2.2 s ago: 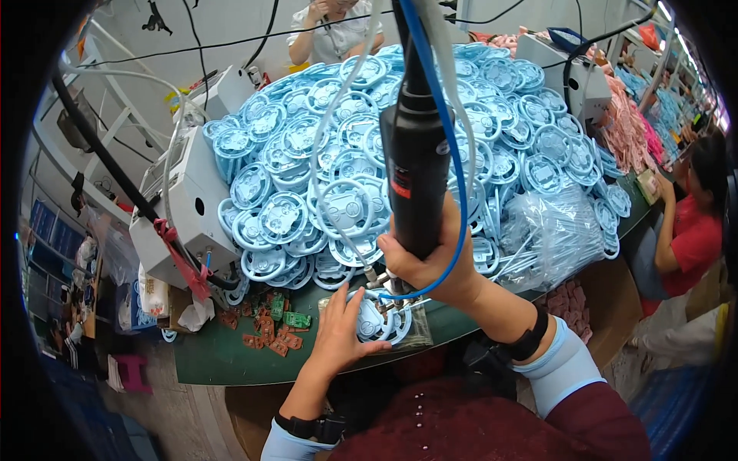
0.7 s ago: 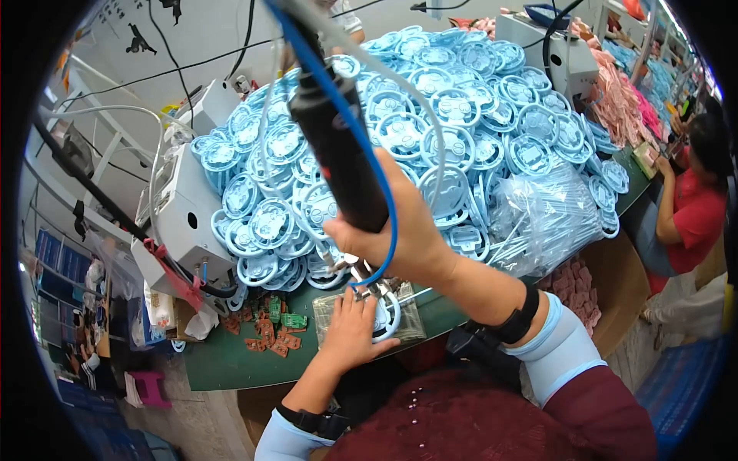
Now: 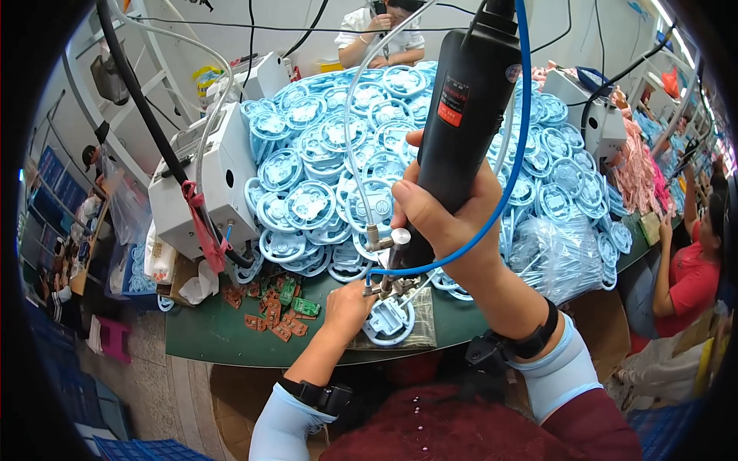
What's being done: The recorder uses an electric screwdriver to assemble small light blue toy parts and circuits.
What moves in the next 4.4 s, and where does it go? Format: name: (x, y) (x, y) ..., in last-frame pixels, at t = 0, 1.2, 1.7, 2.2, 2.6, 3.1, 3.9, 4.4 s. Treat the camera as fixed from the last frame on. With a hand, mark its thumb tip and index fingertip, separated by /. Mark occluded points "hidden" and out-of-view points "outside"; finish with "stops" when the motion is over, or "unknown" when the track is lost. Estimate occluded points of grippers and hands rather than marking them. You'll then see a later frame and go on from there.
black electric screwdriver: (458, 133) (413, 148) (425, 124) (374, 159) (386, 164) (377, 152) (329, 214) (446, 161)
left hand: (375, 297)/(369, 292) (399, 338)/(372, 294) (402, 340)/(360, 294) (402, 342)/(357, 297) (403, 342)/(355, 295) (400, 339)/(347, 295) (401, 338)/(378, 302) (397, 333)/(361, 287)
right hand: (399, 190)/(410, 141) (365, 201)/(381, 170) (363, 190)/(372, 140) (322, 217)/(336, 173) (335, 216)/(351, 177) (327, 211)/(343, 166) (308, 266)/(317, 226) (381, 230)/(401, 169)

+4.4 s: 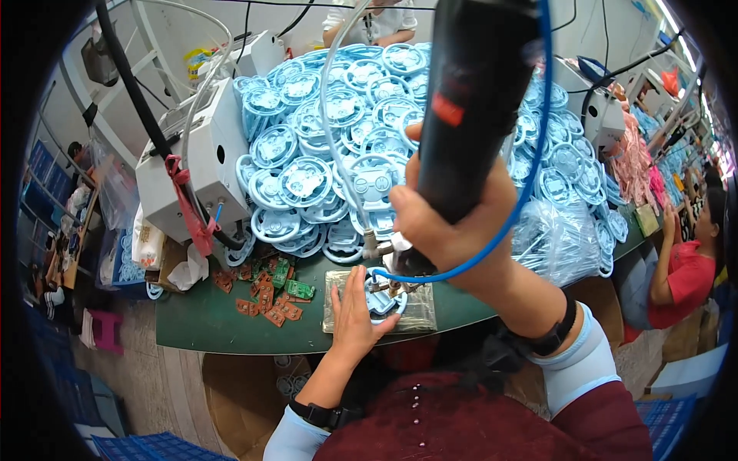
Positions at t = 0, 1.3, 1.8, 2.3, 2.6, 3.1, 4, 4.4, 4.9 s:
black electric screwdriver: (466, 127) (432, 189) (436, 201) (486, 130) (462, 145) (429, 165) (506, 141) (492, 156) (488, 112)
light blue toy steering wheel with rod: (383, 294) hidden hidden (375, 298) (373, 296) (375, 296) (337, 316) (327, 324) (367, 323)
left hand: (395, 316)/(359, 268) (395, 318)/(373, 281) (397, 323)/(372, 278) (395, 322)/(398, 291) (396, 323)/(406, 302) (396, 324)/(405, 306) (334, 341)/(323, 308) (326, 340)/(310, 320) (364, 337)/(356, 320)
right hand: (394, 199)/(415, 134) (367, 257)/(390, 205) (374, 258)/(386, 202) (423, 178)/(438, 128) (401, 195)/(421, 151) (382, 217)/(391, 171) (458, 178)/(467, 134) (448, 189)/(459, 144) (384, 353)/(409, 325)

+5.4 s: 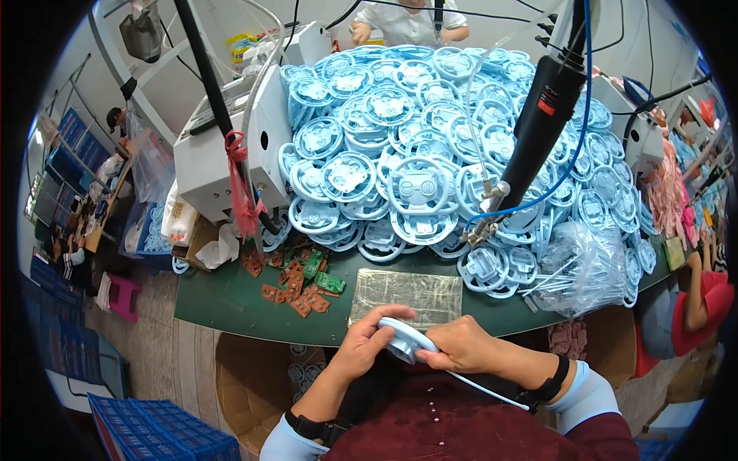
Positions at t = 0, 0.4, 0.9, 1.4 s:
light blue toy steering wheel with rod: (407, 340) (407, 335) (406, 318) (407, 304)
left hand: (397, 334)/(399, 309) (399, 339)/(404, 314) (412, 347)/(392, 286) (417, 318)/(392, 270)
right hand: (417, 358)/(429, 352) (420, 356)/(440, 346) (420, 347)/(438, 335) (457, 280)/(463, 280)

